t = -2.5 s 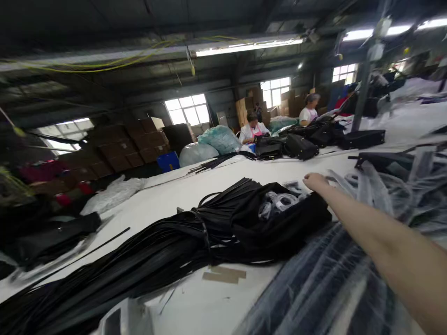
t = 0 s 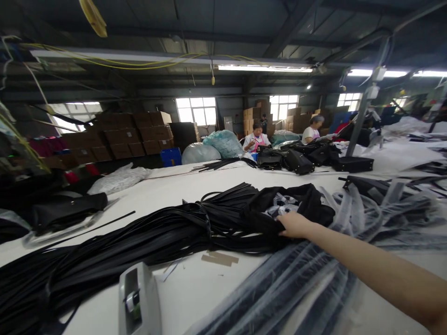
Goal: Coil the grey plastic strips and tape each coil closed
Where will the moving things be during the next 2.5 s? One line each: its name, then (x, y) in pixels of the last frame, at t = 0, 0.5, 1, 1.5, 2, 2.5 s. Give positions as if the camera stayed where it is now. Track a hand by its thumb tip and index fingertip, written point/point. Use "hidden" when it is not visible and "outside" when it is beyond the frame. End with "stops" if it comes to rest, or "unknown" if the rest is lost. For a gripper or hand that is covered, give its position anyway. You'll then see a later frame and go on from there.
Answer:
right hand: (280, 231)/(277, 219) (271, 247)/(269, 232) outside outside outside outside

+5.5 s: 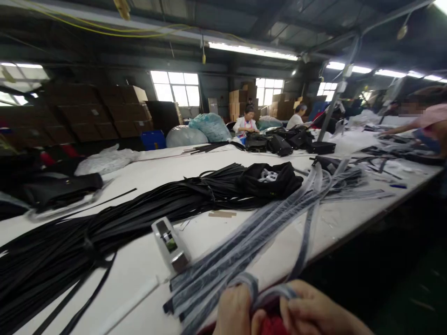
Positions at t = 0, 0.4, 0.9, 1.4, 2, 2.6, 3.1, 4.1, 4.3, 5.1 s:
grey plastic-sleeved strip: (255, 288) (258, 289) (269, 296) (251, 279) (239, 312) outside outside outside outside outside
small white paper band: hidden hidden hidden hidden hidden hidden hidden (212, 225) (217, 298) outside
left hand: (257, 299)/(256, 295) (240, 260)/(265, 280) (256, 282)/(277, 326) (258, 299)/(256, 290) (225, 274)/(240, 320) outside/(235, 317) (224, 329)/(231, 328) outside outside outside

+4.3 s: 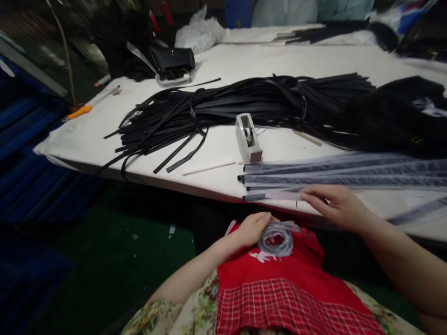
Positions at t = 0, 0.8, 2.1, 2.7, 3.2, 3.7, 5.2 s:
grey plastic-sleeved strip: (276, 239) (280, 242) (286, 247) (270, 234) (266, 223) (259, 216) (243, 197)
small white paper band: (285, 195) (285, 226) (287, 240) (277, 225) (263, 225) (257, 217) hidden
piece of clear tape: hidden hidden hidden hidden (251, 146) (257, 163) hidden
left hand: (273, 215)/(279, 226) (279, 220)/(285, 228) (290, 243)/(280, 231) (275, 224)/(272, 222) (268, 229)/(259, 222) (261, 220)/(254, 214) (250, 205)/(251, 199)
right hand: (303, 198)/(297, 199) (283, 227)/(290, 230) (286, 233)/(285, 237) (290, 230)/(272, 222) (250, 144)/(252, 152) (255, 161)/(258, 166) (248, 207)/(248, 212)

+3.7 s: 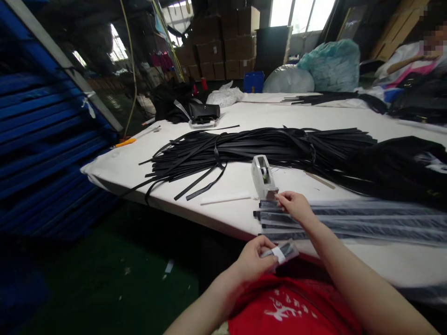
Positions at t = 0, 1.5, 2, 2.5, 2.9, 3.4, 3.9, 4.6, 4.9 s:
grey plastic-sleeved strip: (281, 254) (265, 230) (292, 224) outside hidden hidden hidden hidden hidden
left hand: (283, 259)/(274, 252) (272, 240)/(272, 234) unknown
right hand: (274, 195)/(276, 201) (270, 241)/(269, 248) (291, 247)/(283, 236) outside (353, 285)/(346, 281) (373, 289)/(354, 271) outside unknown

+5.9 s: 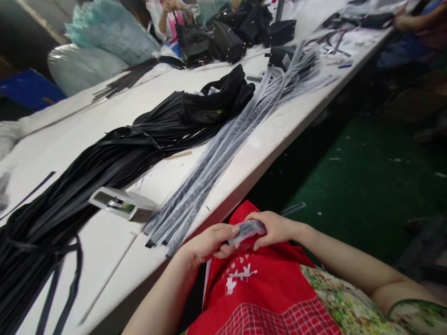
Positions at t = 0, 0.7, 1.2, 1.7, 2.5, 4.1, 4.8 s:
grey plastic-sleeved strip: (246, 231) (252, 215) (256, 212) (251, 210) (260, 210) (255, 209) (234, 204)
left hand: (238, 230)/(237, 246) (245, 221)/(246, 232) (240, 206)/(241, 211) (245, 216)/(246, 232) (246, 210)/(251, 233) (242, 218)/(233, 221) (234, 212)/(230, 208)
right hand: (253, 248)/(245, 227) (256, 213)/(247, 209) (251, 238)/(250, 244) (246, 225)/(240, 214) (254, 211)/(247, 215) (261, 221)/(254, 231) (255, 228)/(245, 243)

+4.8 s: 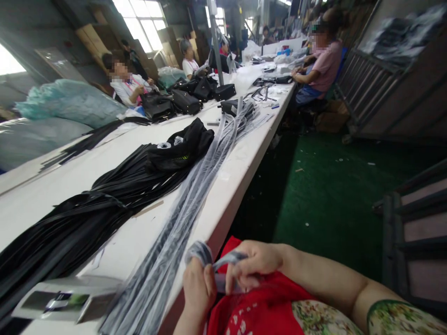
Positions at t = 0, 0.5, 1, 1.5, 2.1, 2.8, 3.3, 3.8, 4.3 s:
grey plastic-sleeved strip: (203, 255) (196, 266) (140, 270) (176, 273) (199, 302) outside outside outside outside
left hand: (212, 261)/(209, 256) (174, 265)/(203, 271) (106, 268)/(145, 251) (133, 264)/(160, 249) (201, 303)/(208, 324) outside outside outside outside
right hand: (231, 274)/(228, 297) (210, 279)/(209, 277) (216, 266)/(215, 275) (218, 302)/(229, 317) (205, 286)/(211, 280) outside outside outside outside/(73, 321)

